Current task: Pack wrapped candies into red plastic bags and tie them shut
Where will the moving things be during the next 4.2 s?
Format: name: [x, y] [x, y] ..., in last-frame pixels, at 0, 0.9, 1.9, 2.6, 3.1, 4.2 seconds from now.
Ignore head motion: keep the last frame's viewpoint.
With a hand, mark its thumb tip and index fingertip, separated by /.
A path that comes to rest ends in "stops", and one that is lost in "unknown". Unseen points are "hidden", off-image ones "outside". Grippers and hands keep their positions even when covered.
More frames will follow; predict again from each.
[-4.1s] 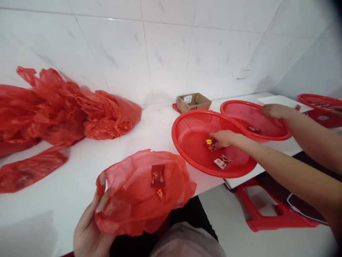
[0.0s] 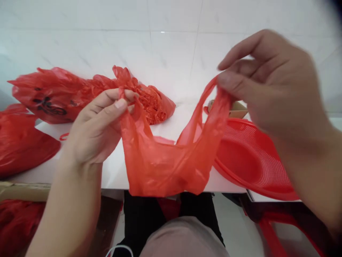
red plastic bag: [168, 163] [161, 150] [164, 159] [161, 157] [160, 157] [160, 149]
left hand: [128, 102]/[131, 95] [163, 113]/[162, 124] [149, 143]/[161, 143] [128, 157]/[123, 168] [153, 143]/[151, 149] [140, 146]/[135, 144]
right hand: [210, 88]/[209, 79] [174, 112]/[169, 105] [165, 133]/[156, 126] [182, 142]/[178, 142] [171, 142]/[168, 140] [183, 141]/[182, 142]

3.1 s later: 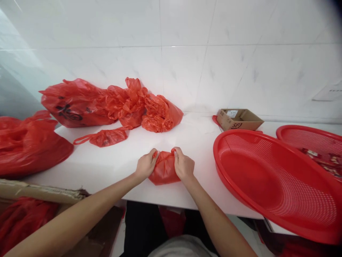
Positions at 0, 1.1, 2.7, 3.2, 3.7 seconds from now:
red plastic bag: [165, 168] [165, 158] hidden hidden [106, 144]
left hand: [158, 152]/[157, 158] [145, 153]/[141, 151] unknown
right hand: [177, 152]/[174, 150] [190, 151]/[189, 152] [188, 151]/[187, 151] [194, 183]/[189, 182] unknown

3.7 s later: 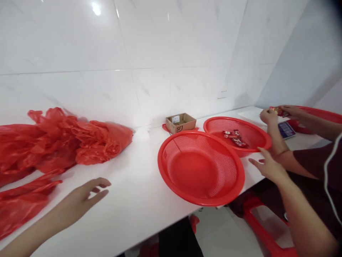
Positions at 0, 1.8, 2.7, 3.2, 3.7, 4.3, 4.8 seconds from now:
red plastic bag: hidden hidden hidden hidden hidden [83, 131] [92, 146]
red plastic colander basket: [237, 135] [190, 168] [199, 165] stops
bundle of red plastic bags: [104, 141] [104, 141] [104, 141] [94, 147] [103, 149] [104, 149] [85, 147]
dark red and white wrapped candies: [229, 134] [186, 151] [191, 151] [194, 151] stops
handful of red wrapped candies: [239, 142] [200, 161] [205, 162] stops

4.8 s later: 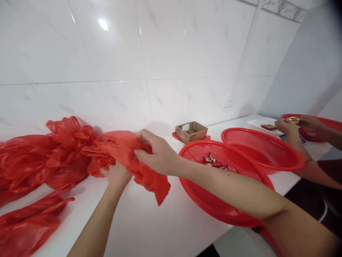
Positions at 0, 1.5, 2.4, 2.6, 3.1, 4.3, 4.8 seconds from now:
red plastic bag: [136, 161] outside outside [150, 252] outside [154, 244] [151, 240]
bundle of red plastic bags: [104, 158] [120, 156] stops
dark red and white wrapped candies: [211, 159] [211, 159] [211, 159] [211, 159] [211, 159] [151, 212] [163, 221]
left hand: [138, 161]/[134, 156] outside/[105, 254] outside [135, 256]/[121, 235] outside [127, 240]/[136, 224] [111, 252]/[117, 234]
right hand: [137, 152]/[134, 147] [164, 215]/[161, 222] [170, 202]/[172, 195] [158, 205]/[159, 200] [202, 221]/[195, 238] [145, 224]/[145, 222] [168, 224]/[156, 209]

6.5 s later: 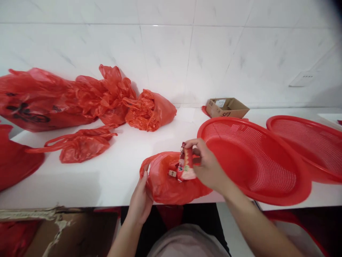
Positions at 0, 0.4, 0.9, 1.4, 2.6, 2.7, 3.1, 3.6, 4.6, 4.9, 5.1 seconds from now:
red plastic bag: [172, 180] [169, 180] [168, 180] [170, 180] [165, 181] [165, 181] [165, 180] [167, 186] [163, 192] [167, 179] [164, 163]
dark red and white wrapped candies: [173, 173] [169, 181] [167, 187] [165, 188] [164, 186] [164, 185] [164, 185] [161, 187] hidden hidden hidden
handful of red wrapped candies: [186, 164] [184, 164] [180, 172] [174, 175] [172, 176] [173, 175] [175, 174] [172, 185] hidden hidden hidden
left hand: [148, 170]/[150, 162] [146, 171]/[148, 164] [143, 173]/[144, 164] [141, 175]/[143, 165] [133, 175]/[136, 167] [133, 175]/[135, 167] [133, 175]/[135, 167] [126, 183]/[131, 183] [98, 136]/[106, 136] [121, 121]/[126, 120] [122, 115]/[129, 111]
right hand: [184, 164]/[185, 152] [179, 165]/[186, 155] [178, 173]/[181, 171] [174, 183]/[172, 183] [178, 176]/[175, 181] [179, 174]/[177, 180] [184, 174]/[178, 173] [195, 193]/[188, 178] [242, 133]/[242, 138] [240, 125]/[240, 116] [233, 124]/[232, 116]

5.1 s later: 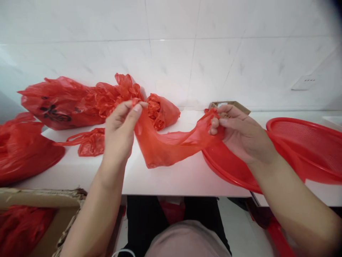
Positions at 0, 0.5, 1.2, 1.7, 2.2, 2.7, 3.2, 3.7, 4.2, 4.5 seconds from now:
red plastic bag: [168, 148] [182, 162] [169, 145] [166, 143] [169, 148] [167, 151] [163, 144] [168, 158] [173, 149] [166, 164]
left hand: [140, 111]/[145, 109] [166, 159]/[166, 156] [124, 105]/[130, 111] [135, 99]/[139, 110] [171, 124]/[169, 132] [163, 114]/[157, 127] [166, 128]/[165, 127] [162, 130]/[168, 126] [133, 157]/[126, 171] [149, 144]/[151, 152]
right hand: [222, 120]/[221, 114] [206, 151]/[206, 145] [227, 110]/[230, 105] [189, 99]/[186, 95] [146, 102]/[157, 114] [171, 121]/[168, 120] [165, 131]/[168, 125] [168, 127]/[168, 135] [196, 128]/[199, 132] [175, 143]/[173, 145]

